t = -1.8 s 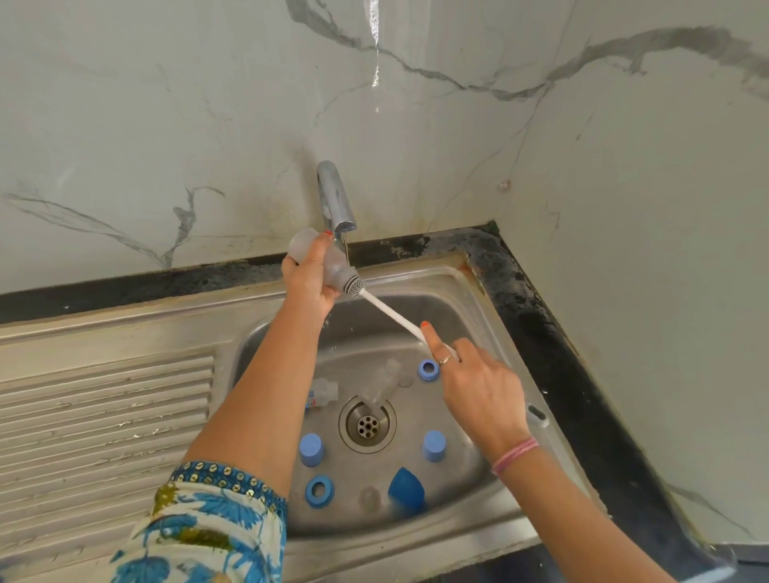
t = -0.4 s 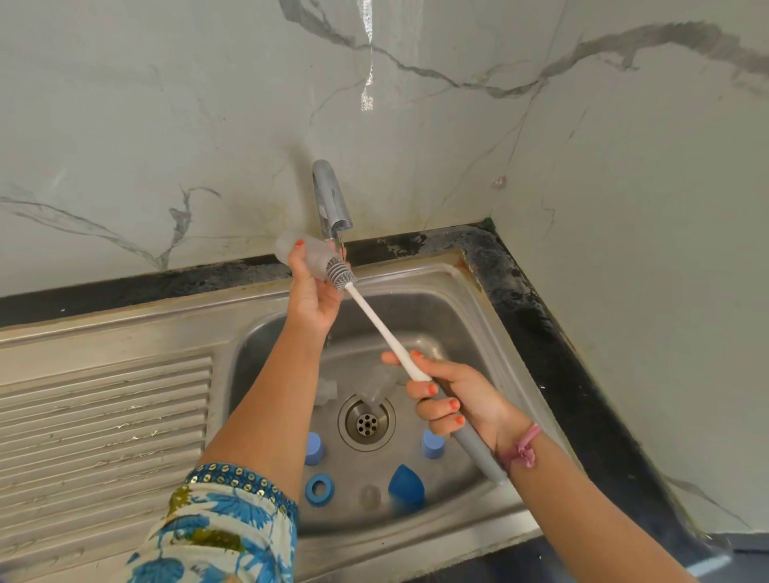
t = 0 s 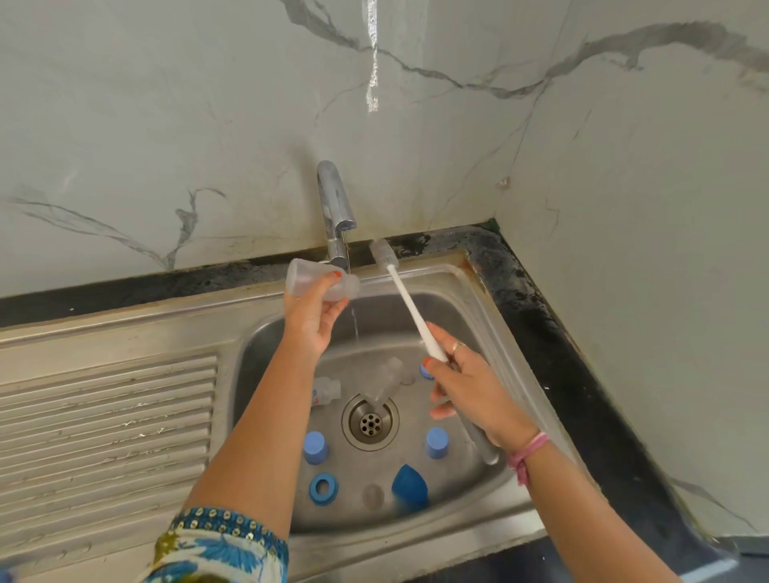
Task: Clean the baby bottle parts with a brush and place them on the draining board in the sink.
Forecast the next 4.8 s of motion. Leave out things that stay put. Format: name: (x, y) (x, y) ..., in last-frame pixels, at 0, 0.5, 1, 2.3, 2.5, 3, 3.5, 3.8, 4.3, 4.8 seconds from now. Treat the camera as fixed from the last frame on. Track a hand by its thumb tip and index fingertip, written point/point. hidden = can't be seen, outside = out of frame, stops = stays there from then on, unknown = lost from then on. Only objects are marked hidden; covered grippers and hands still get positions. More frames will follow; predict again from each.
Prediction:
clear baby bottle: (320, 281) (316, 290) (324, 285) (305, 290) (298, 287) (315, 276) (320, 270) (312, 267) (322, 258) (333, 262)
white and grey bottle brush: (433, 345) (401, 370) (401, 359) (403, 349) (389, 361) (395, 350) (398, 352) (395, 356) (407, 343) (407, 330)
left hand: (340, 275)/(318, 270) (338, 281)/(314, 280) (349, 286)/(318, 274) (324, 300)/(304, 275) (312, 271)/(301, 283) (347, 261)/(332, 268) (354, 267)/(334, 262) (345, 265)/(323, 261) (347, 260)/(329, 252) (355, 259)/(349, 260)
right hand: (426, 360)/(422, 319) (405, 380)/(401, 336) (403, 367)/(398, 329) (399, 357)/(388, 338) (376, 361)/(373, 326) (392, 349)/(390, 314) (397, 351)/(396, 317) (397, 360)/(393, 328) (404, 340)/(394, 325) (409, 333)/(402, 307)

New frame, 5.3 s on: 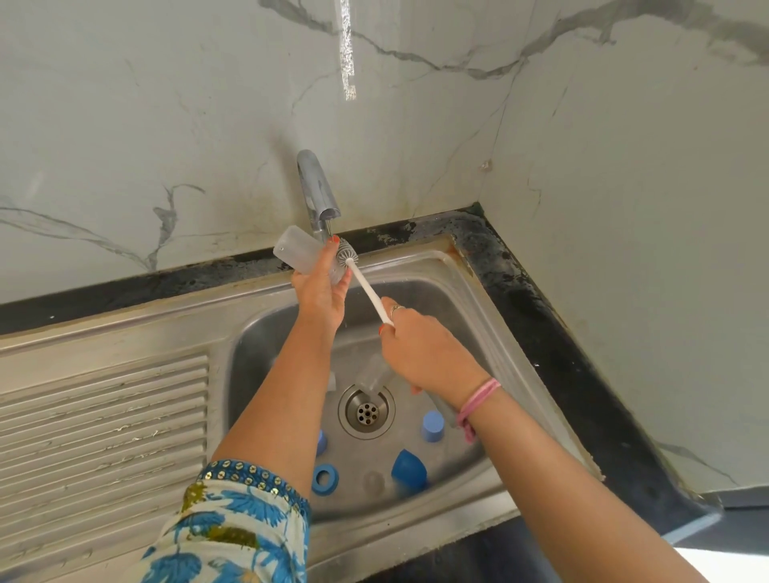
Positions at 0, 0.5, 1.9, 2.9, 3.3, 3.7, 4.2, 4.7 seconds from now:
clear baby bottle: (308, 254) (312, 263) (318, 265) (328, 274) (332, 268) (343, 265) (341, 269) (336, 262)
white and grey bottle brush: (388, 322) (390, 321) (393, 329) (443, 361) (451, 360) (455, 359) (461, 367) (458, 375)
left hand: (337, 242)/(318, 252) (332, 259)/(325, 257) (340, 258)/(331, 252) (308, 257)/(333, 280) (314, 254)/(357, 271) (343, 247)/(343, 255) (368, 282)/(331, 260) (364, 271)/(328, 252)
right hand: (388, 323)/(382, 294) (394, 326)/(385, 303) (401, 340)/(397, 297) (440, 365)/(422, 340) (449, 362)/(433, 342) (456, 360)/(436, 351) (462, 369)/(445, 358) (457, 377)/(441, 364)

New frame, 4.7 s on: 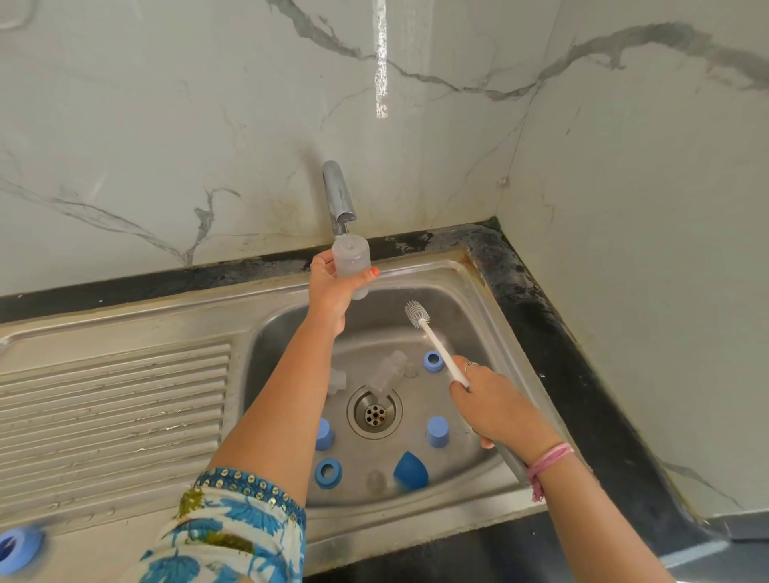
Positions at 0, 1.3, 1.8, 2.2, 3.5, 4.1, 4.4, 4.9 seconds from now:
clear baby bottle: (352, 263) (219, 415) (59, 525) (61, 526) (65, 543) stops
white and grey bottle brush: (459, 375) (327, 437) (269, 490) (288, 500) (446, 407) (487, 385) (487, 369) (439, 358)
light blue bottle cap: (437, 430) (437, 430) (437, 430) (437, 430) (437, 430) (400, 386) (379, 362) (337, 320)
left hand: (377, 272)/(345, 254) (241, 438)/(206, 405) (86, 546)/(39, 514) (94, 546)/(37, 517) (359, 408)/(358, 394) (434, 437)/(441, 416) (374, 358)/(373, 365) (332, 309)/(335, 319)
right hand: (457, 376)/(444, 365) (339, 456)/(336, 443) (272, 510)/(273, 473) (289, 515)/(292, 490) (450, 413)/(431, 395) (485, 388)/(459, 363) (483, 373)/(463, 349) (437, 368)/(418, 343)

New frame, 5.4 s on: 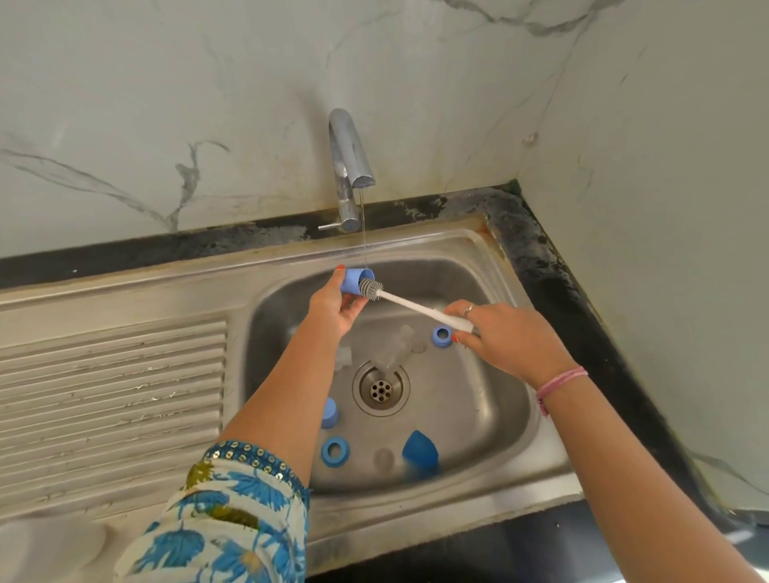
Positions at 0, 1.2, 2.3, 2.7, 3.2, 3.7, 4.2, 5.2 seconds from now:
white and grey bottle brush: (457, 322) (432, 318) (434, 316) (431, 319) (439, 325) (505, 316) (490, 316) (434, 322)
light blue bottle cap: (358, 281) (368, 278) (362, 266) (361, 269) (359, 258) (378, 266) (367, 272) (369, 270)
left hand: (352, 270)/(354, 281) (362, 256)/(370, 270) (359, 254)/(366, 264) (356, 248)/(365, 266) (347, 240)/(359, 256) (386, 252)/(371, 249) (386, 280)/(363, 258) (367, 265)/(357, 254)
right hand: (454, 326)/(448, 311) (432, 317)/(426, 311) (437, 316)/(429, 311) (436, 319)/(425, 313) (442, 322)/(423, 327) (507, 317)/(497, 311) (488, 318)/(478, 308) (437, 331)/(424, 301)

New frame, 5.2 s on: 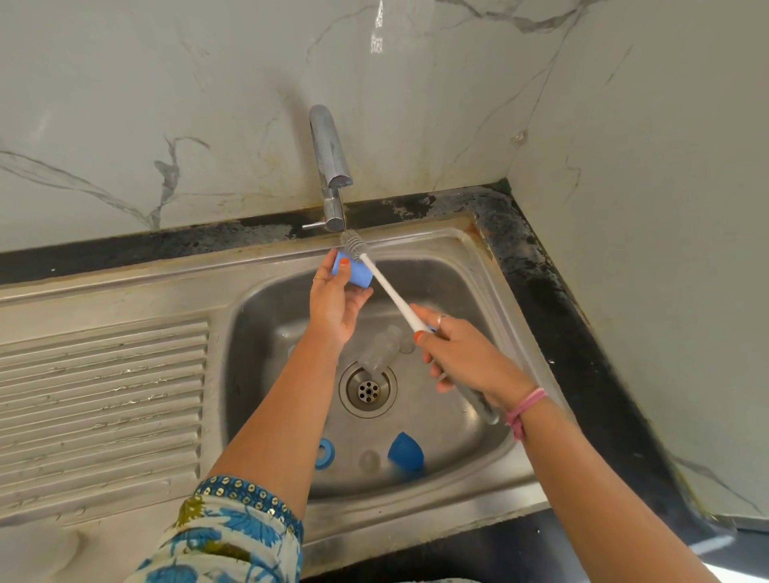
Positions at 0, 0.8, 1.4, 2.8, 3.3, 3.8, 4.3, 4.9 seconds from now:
white and grey bottle brush: (417, 325) (413, 335) (423, 334) (432, 335) (428, 332) (445, 324) (441, 339) (425, 354)
light blue bottle cap: (353, 270) (346, 265) (344, 239) (349, 264) (348, 233) (340, 238) (364, 272) (341, 281)
left hand: (351, 266)/(342, 255) (343, 259)/(337, 253) (342, 231)/(335, 228) (343, 261)/(356, 260) (337, 227)/(337, 217) (327, 227)/(330, 234) (359, 263)/(359, 259) (347, 259)/(334, 276)
right hand: (419, 335)/(407, 304) (414, 341)/(410, 308) (423, 341)/(421, 310) (430, 338)/(427, 321) (426, 336)/(423, 311) (441, 330)/(436, 304) (452, 350)/(438, 318) (446, 373)/(429, 341)

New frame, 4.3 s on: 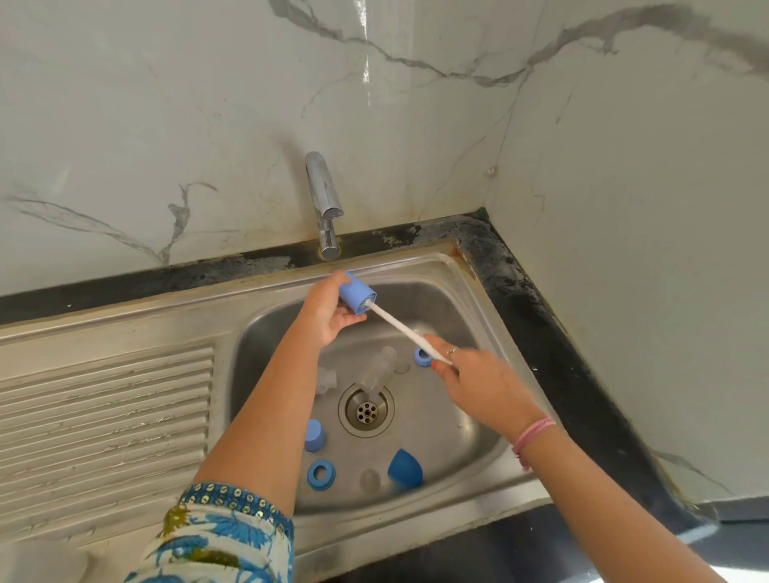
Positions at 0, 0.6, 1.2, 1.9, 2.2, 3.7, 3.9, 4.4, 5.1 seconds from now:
white and grey bottle brush: (429, 349) (415, 364) (417, 357) (399, 363) (394, 371) (385, 377) (387, 373) (388, 356) (391, 358)
light blue bottle cap: (357, 293) (337, 302) (342, 294) (335, 302) (334, 302) (319, 296) (321, 297) (326, 289) (330, 286)
left hand: (352, 285)/(352, 282) (341, 282)/(330, 299) (332, 251)/(347, 275) (330, 292)/(325, 287) (336, 292)/(331, 287) (314, 283)/(305, 279) (316, 287)/(317, 289) (316, 280)/(321, 272) (321, 276)/(327, 274)
right hand: (439, 358)/(425, 331) (435, 380)/(418, 352) (419, 368)/(407, 345) (402, 378)/(391, 335) (393, 378)/(385, 338) (388, 384)/(382, 343) (386, 379)/(379, 337) (383, 359)/(378, 325) (391, 364)/(387, 329)

